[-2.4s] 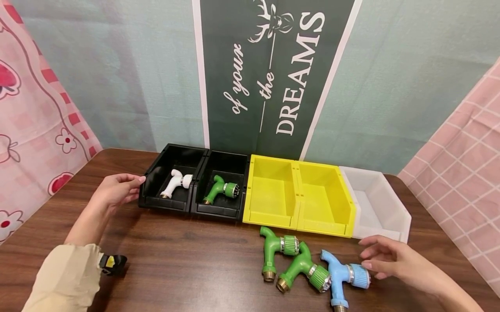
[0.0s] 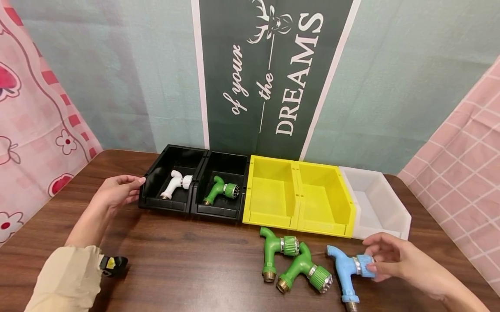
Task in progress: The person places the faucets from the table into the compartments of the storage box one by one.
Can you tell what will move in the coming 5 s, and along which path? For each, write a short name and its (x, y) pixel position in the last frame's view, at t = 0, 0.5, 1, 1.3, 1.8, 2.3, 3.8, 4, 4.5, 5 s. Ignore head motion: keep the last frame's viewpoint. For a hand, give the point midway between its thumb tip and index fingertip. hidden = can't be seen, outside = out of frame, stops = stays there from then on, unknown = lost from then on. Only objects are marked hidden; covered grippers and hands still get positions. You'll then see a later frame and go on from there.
blue faucet: (348, 267) (354, 261) (363, 252) (374, 248) (387, 230) (387, 216) (369, 197) (366, 197) (363, 198) (362, 200)
right hand: (378, 258) (382, 252) (395, 242) (409, 238) (425, 221) (422, 208) (397, 188) (393, 188) (387, 188) (382, 190)

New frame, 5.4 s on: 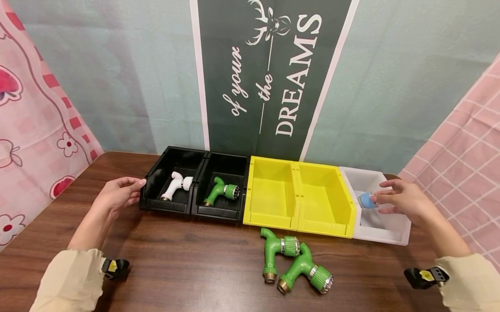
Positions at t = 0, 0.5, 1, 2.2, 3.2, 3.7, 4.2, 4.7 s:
right hand: (383, 192) (383, 195) (383, 193) (384, 193) (368, 212) (353, 227) (340, 244) (330, 259)

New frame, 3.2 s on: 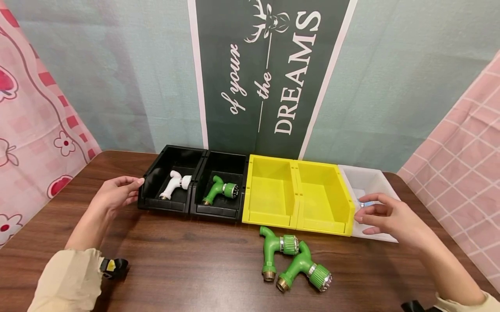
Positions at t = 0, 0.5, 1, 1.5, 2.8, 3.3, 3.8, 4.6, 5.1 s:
green faucet: (304, 264) (304, 264) (304, 264) (304, 265) (307, 263) (312, 260) (317, 256) (323, 246) (329, 233)
right hand: (367, 211) (352, 225) (339, 242) (329, 257) (329, 263) (337, 252) (341, 246) (350, 233) (357, 221)

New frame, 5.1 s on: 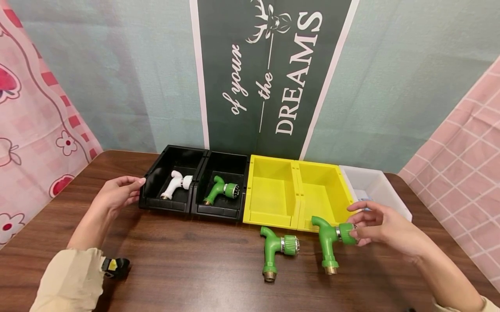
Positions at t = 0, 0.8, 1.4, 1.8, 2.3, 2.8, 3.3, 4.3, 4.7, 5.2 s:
green faucet: (330, 234) (330, 221) (330, 210) (329, 204) (326, 196) (322, 189) (319, 191) (311, 192) stops
right hand: (358, 222) (358, 210) (357, 200) (355, 193) (351, 183) (345, 176) (341, 178) (330, 179) (328, 181) (328, 182)

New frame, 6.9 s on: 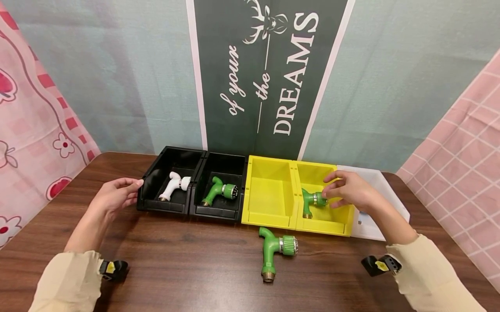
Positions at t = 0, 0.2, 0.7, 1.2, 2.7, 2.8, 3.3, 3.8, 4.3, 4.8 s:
right hand: (329, 189) (328, 191) (323, 198) (315, 210) (296, 240) (295, 242) (295, 243) (296, 242) (295, 237) (301, 233)

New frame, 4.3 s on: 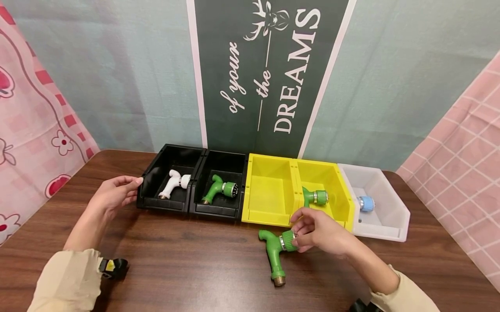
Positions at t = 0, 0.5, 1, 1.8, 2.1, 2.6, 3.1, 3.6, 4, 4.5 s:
green faucet: (276, 244) (279, 242) (279, 235) (277, 219) (277, 215) (273, 209) (270, 200) (270, 194) (268, 189) (267, 183)
right hand: (296, 236) (302, 231) (303, 223) (300, 208) (302, 203) (296, 199) (293, 190) (292, 183) (290, 178) (289, 171)

